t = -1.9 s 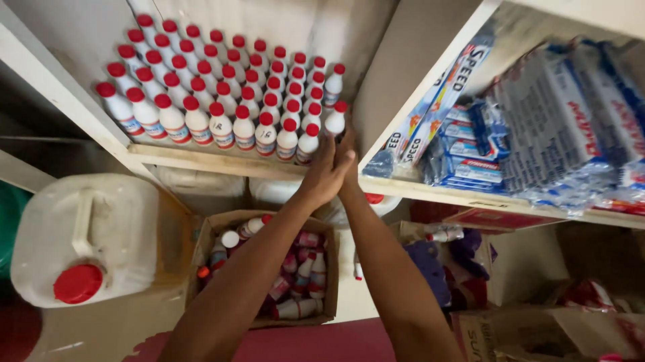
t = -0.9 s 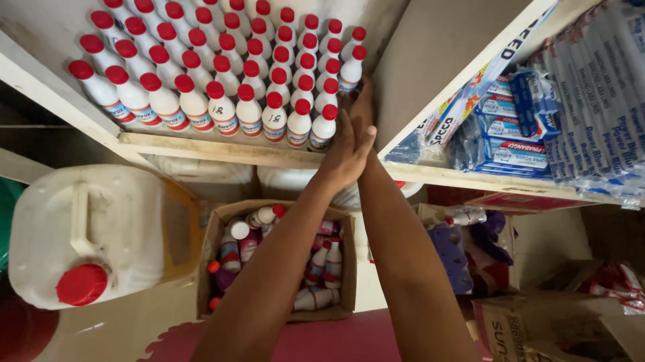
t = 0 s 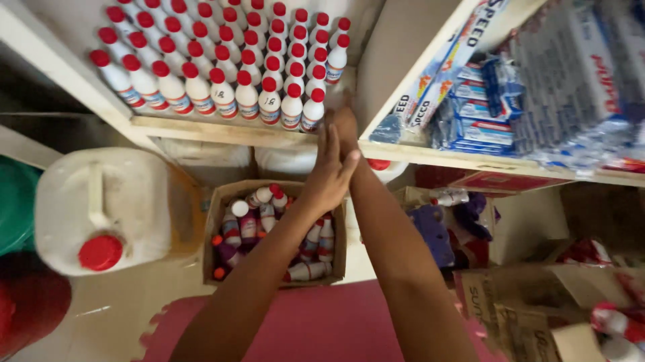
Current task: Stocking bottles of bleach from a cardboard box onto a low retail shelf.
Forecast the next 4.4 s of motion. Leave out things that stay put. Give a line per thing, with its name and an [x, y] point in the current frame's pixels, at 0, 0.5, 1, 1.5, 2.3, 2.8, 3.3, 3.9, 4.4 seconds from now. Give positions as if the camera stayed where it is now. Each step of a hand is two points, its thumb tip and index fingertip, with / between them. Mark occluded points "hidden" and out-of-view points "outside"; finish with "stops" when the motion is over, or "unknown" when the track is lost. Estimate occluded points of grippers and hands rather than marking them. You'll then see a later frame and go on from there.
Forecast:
pink foam puzzle mat: [317, 327] [317, 327] [317, 327] [322, 333] outside outside outside outside outside
left hand: [356, 157]/[326, 127] [278, 258]/[277, 250] [285, 265]/[283, 264] [290, 286]/[283, 272] outside [300, 268]/[287, 256] [303, 258]/[299, 256] [318, 270]/[313, 247] [347, 300]/[334, 290]
right hand: [333, 120]/[345, 98] [311, 248]/[314, 242] [312, 264]/[314, 257] [296, 288]/[293, 275] [289, 334]/[289, 321] [277, 332]/[283, 312] [333, 274]/[325, 260] [345, 257]/[342, 239] [385, 280]/[390, 277]

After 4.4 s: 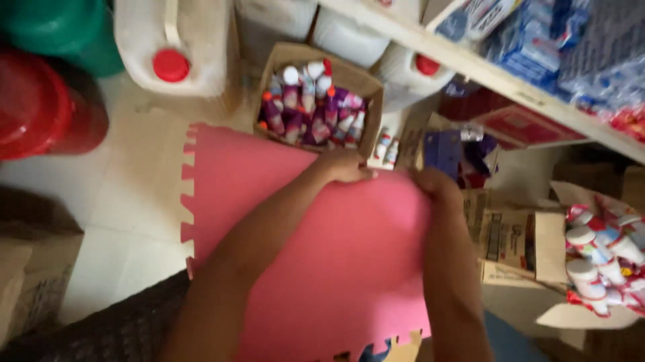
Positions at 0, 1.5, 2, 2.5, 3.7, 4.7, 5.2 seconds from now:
white bleach bottle with red cap: hidden hidden hidden [343, 108] [349, 107] [412, 49] outside
pink foam puzzle mat: [322, 253] [347, 178] stops
left hand: [374, 176]/[361, 170] [322, 96]/[316, 92] [318, 94]/[318, 92] [330, 108]/[329, 104] [336, 115]/[337, 107] [389, 70]/[391, 53] [444, 3]/outside
right hand: [402, 180]/[404, 182] [317, 112]/[319, 107] [322, 106]/[326, 100] [339, 104]/[346, 101] [353, 123]/[354, 100] [397, 74]/[412, 51] outside

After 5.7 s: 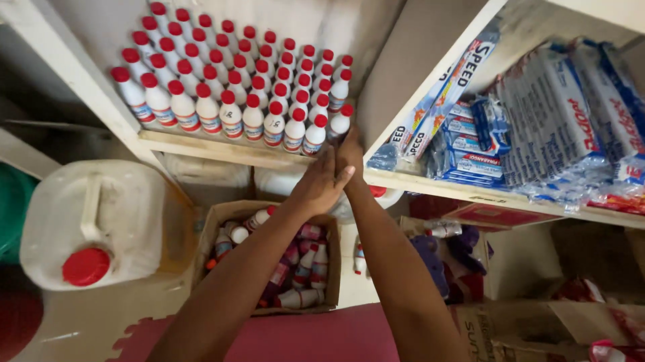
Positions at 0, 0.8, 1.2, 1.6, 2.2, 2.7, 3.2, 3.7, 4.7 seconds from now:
white bleach bottle with red cap: [340, 122] [340, 110] [341, 109] [343, 107] [345, 118] stops
white bleach bottle with red cap: [319, 265] [319, 265] [319, 265] [319, 265] hidden hidden hidden hidden [300, 250]
left hand: [351, 169]/[326, 145] [351, 160]/[328, 138] [352, 163]/[329, 141] [355, 168]/[333, 143] [263, 238]/[265, 240] [267, 254]/[265, 257] [292, 238]/[290, 237] [312, 260]/[312, 256] [299, 252]/[301, 251]
right hand: [337, 145]/[351, 135] [336, 143]/[353, 130] [332, 134]/[350, 121] [337, 129]/[354, 116] [332, 232]/[338, 225] [322, 257]/[324, 250] [317, 241]/[321, 245] [312, 245]/[317, 243] [310, 261]/[313, 260]

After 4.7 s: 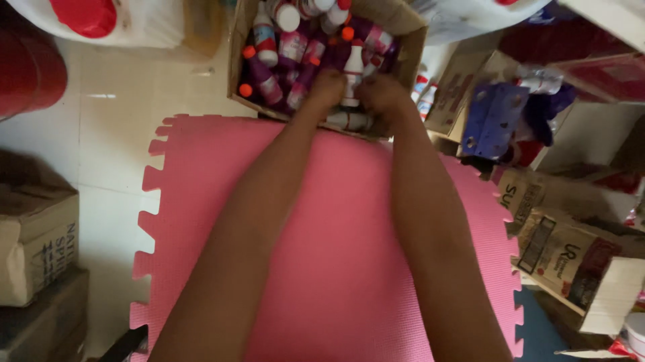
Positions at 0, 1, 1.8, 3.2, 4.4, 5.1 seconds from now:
white bleach bottle with red cap: [353, 74] [360, 125] [367, 112] outside outside outside
left hand: [345, 77]/[346, 77] [350, 133]/[349, 107] [348, 128]/[349, 103] outside outside [361, 57]/[368, 30]
right hand: [357, 92]/[360, 92] [372, 138]/[369, 112] [369, 138]/[373, 99] outside outside [447, 38]/[471, 4]

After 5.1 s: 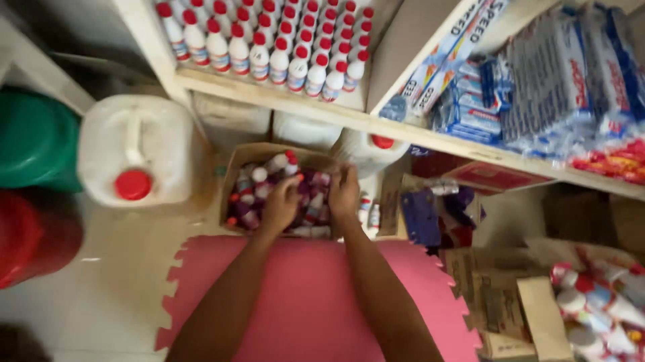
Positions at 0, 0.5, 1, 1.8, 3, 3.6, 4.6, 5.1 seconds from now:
white bleach bottle with red cap: [314, 206] [314, 206] [313, 204] [312, 202] [295, 204] [290, 204] [330, 141] [348, 93]
left hand: [298, 192]/[299, 178] [289, 194]/[290, 197] [313, 205]/[309, 210] [309, 216]/[309, 208] [292, 218]/[291, 202] [285, 213]/[287, 204] [314, 155]/[317, 140] [331, 127]/[337, 102]
right hand: [341, 174]/[347, 158] [345, 191]/[349, 189] [319, 214]/[324, 218] [311, 206]/[323, 197] [301, 217]/[298, 192] [299, 216]/[296, 200] [332, 159]/[333, 143] [341, 104]/[354, 91]

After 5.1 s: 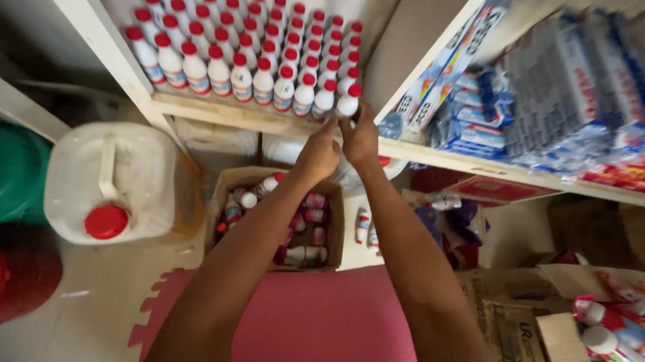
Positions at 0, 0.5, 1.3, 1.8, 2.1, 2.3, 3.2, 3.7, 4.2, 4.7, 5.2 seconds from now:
left hand: [331, 141]/[336, 114] [298, 182]/[302, 174] [231, 198]/[232, 197] [276, 218]/[281, 215] [279, 236]/[283, 230] [269, 236]/[273, 231] [233, 217]/[236, 213] [244, 197]/[249, 198] [257, 209]/[265, 208] [262, 218]/[267, 214] [267, 218]/[273, 218]
right hand: [341, 116]/[354, 102] [336, 115]/[351, 107] [346, 217]/[355, 207] [325, 228]/[333, 218] [295, 258]/[299, 246] [293, 252]/[297, 242] [264, 228]/[268, 220] [301, 226]/[298, 221] [263, 222]/[257, 221] [275, 230]/[276, 226] [280, 233]/[278, 226]

